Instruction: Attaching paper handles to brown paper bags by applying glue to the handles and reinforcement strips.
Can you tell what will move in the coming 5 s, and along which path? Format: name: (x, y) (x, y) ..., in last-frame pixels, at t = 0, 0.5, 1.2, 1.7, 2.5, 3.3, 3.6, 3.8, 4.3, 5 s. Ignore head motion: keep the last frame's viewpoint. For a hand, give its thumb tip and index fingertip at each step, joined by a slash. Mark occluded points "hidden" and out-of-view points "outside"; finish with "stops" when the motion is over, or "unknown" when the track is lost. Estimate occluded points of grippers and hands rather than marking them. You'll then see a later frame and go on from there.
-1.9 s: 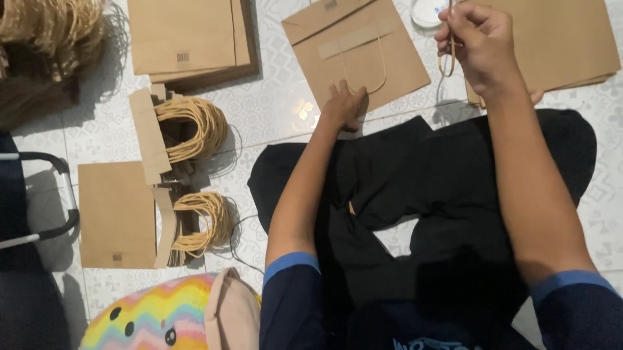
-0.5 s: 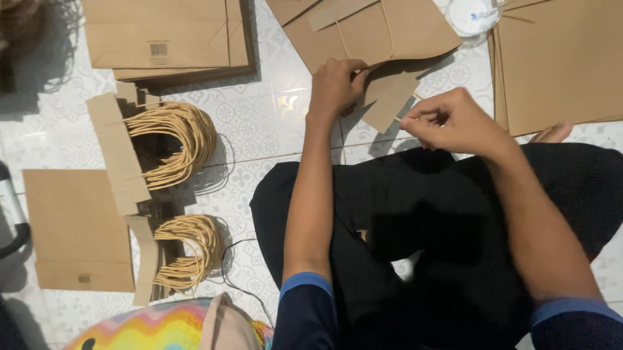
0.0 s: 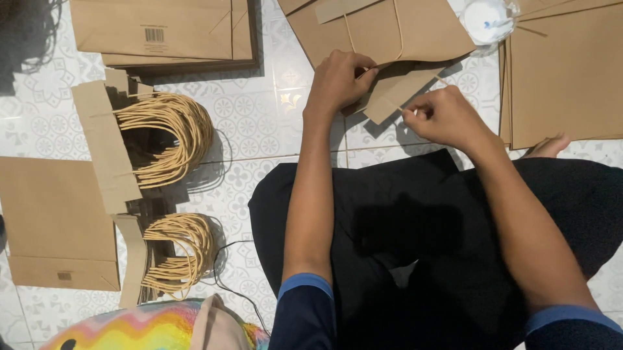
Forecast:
twisted paper handle with strip: (413, 99) (404, 103) (400, 109) stops
left hand: (370, 74)/(371, 69) (365, 87)/(371, 80) (365, 81)/(359, 79) (365, 83)/(360, 79) (366, 85)/(359, 80) (368, 86)/(361, 82) (368, 85)/(362, 78) (368, 85)/(363, 78) (368, 83)/(363, 75) (367, 89)/(364, 75)
right hand: (415, 117)/(414, 123) (408, 110)/(414, 123) (439, 94)/(442, 98) (440, 97)/(440, 100) (438, 100)/(438, 102) (436, 99)/(435, 101) stops

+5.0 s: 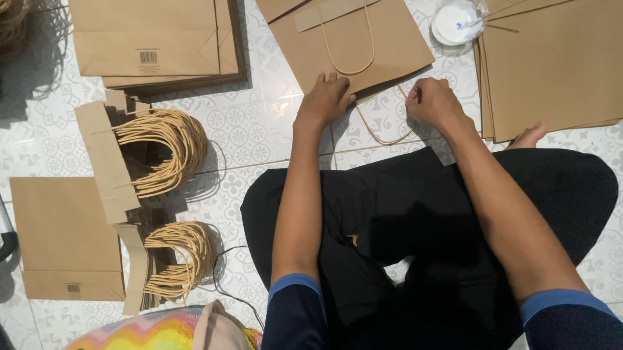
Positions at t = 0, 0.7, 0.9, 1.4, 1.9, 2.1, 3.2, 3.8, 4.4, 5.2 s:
brown paper bag: (345, 35) (343, 35) (342, 35) (358, 36) (363, 36) (365, 39) (369, 32) (367, 31) stops
twisted paper handle with strip: (383, 113) (381, 112) (380, 112) (381, 138) stops
left hand: (351, 97)/(348, 84) (349, 95)/(346, 83) (349, 95)/(346, 83) (353, 114)/(352, 96) (350, 104)/(352, 91) (348, 108)/(355, 95) (349, 118)/(344, 92) (354, 121)/(354, 95) (354, 112)/(357, 102) (352, 106)/(348, 93)
right hand: (414, 103)/(416, 103) (413, 102)/(413, 102) (411, 102)/(412, 102) (391, 102)/(399, 81) (369, 122)/(383, 83) (370, 117)/(384, 85) (387, 118)/(387, 96) (368, 112)/(358, 88) (364, 107)/(357, 89) (362, 103)/(355, 90)

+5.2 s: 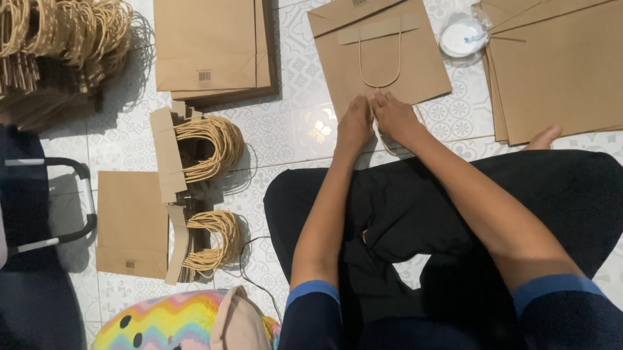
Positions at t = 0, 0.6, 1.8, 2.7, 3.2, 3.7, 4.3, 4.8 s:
brown paper bag: (379, 54) (379, 52) (383, 57) (381, 54) (380, 58) (376, 63) (370, 64) (371, 60)
left hand: (370, 116)/(367, 105) (365, 122)/(366, 102) (371, 129)/(370, 106) (363, 131)/(370, 107) (367, 134)/(372, 112) (373, 126)/(376, 121) (381, 131)/(390, 116) (366, 119)/(364, 119)
right hand: (379, 113)/(374, 104) (409, 111)/(410, 100) (378, 123)/(372, 103) (396, 126)/(381, 109) (385, 119)/(369, 107) (428, 133)/(412, 120) (400, 132)/(390, 117) (421, 113)/(410, 98)

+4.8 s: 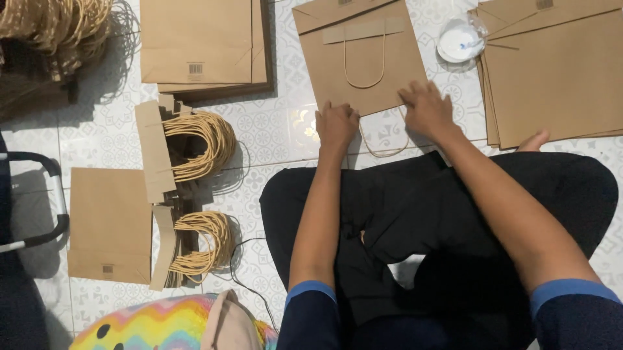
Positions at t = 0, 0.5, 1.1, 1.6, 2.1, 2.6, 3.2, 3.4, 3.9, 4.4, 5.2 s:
brown paper bag: (361, 53) (355, 58) (413, 13) (364, 33) (365, 45) stops
twisted paper handle with strip: (383, 133) (371, 142) (432, 95) (404, 108) (382, 118) stops
twisted paper handle with strip: (364, 49) (347, 52) outside outside outside outside (365, 22) (364, 11) (363, 11) (363, 12) (367, 15)
thin glue brush with blue tip: (494, 32) (494, 32) (494, 32) (494, 32) (494, 32) (494, 32) (494, 32) (494, 32) (485, 27) (477, 23) (477, 23)
left hand: (356, 114)/(354, 114) (352, 95)/(347, 96) (329, 50)/(327, 52) (287, 32)/(290, 38) (362, 43)/(357, 41) (393, 72)/(375, 59) (324, 53)/(327, 46) (322, 50)/(331, 51) (321, 51)/(326, 56) (325, 52)/(328, 56) (328, 55)/(338, 56)
right hand: (410, 108)/(399, 93) (402, 82)/(415, 75) (457, 9)/(459, 2) (369, 78)/(371, 67) (382, 74)/(378, 74) (418, 37)/(405, 46) (415, 61)/(408, 64) (522, 16)/(539, 5) (499, 27)/(505, 14) (487, 24)/(488, 18) (486, 24)/(486, 15)

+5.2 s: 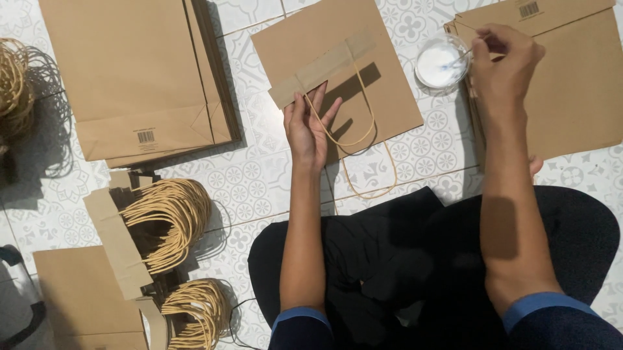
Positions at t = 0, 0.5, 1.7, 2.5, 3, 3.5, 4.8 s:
twisted paper handle with strip: (332, 91) (335, 92) (370, 100) stops
thin glue brush with blue tip: (469, 52) (469, 50) (416, 56) (405, 60) (395, 67) (379, 74) (381, 74)
left hand: (295, 96)/(307, 92) (299, 97)/(311, 96) (335, 100)/(342, 104) (338, 100)/(346, 102) (339, 100)/(348, 103) stops
right hand: (479, 44)/(479, 33) (479, 40)/(480, 28) (436, 42)/(448, 26) (423, 50)/(433, 38) (413, 57)/(424, 44) (397, 65)/(403, 55) (404, 62)/(412, 49)

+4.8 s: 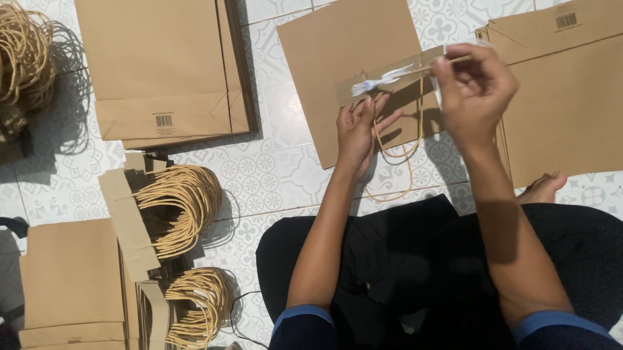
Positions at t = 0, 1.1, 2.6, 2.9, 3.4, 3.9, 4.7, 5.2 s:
thin glue brush with blue tip: (411, 73) (416, 75) (434, 67) (434, 69) (482, 49) (471, 51) (469, 52) (466, 50)
left hand: (366, 100)/(371, 102) (372, 101)/(375, 104) (365, 101)/(366, 108) (368, 103)/(369, 108) (355, 102)/(354, 105) (353, 103)/(354, 106) (351, 104)/(353, 103) (349, 103)/(348, 105)
right hand: (438, 63)/(448, 50) (436, 62)/(447, 58) (466, 50)/(473, 46) (459, 54)/(467, 50) (514, 34)/(526, 34) (502, 37)/(511, 33) (495, 40)/(512, 26) (492, 40)/(508, 25)

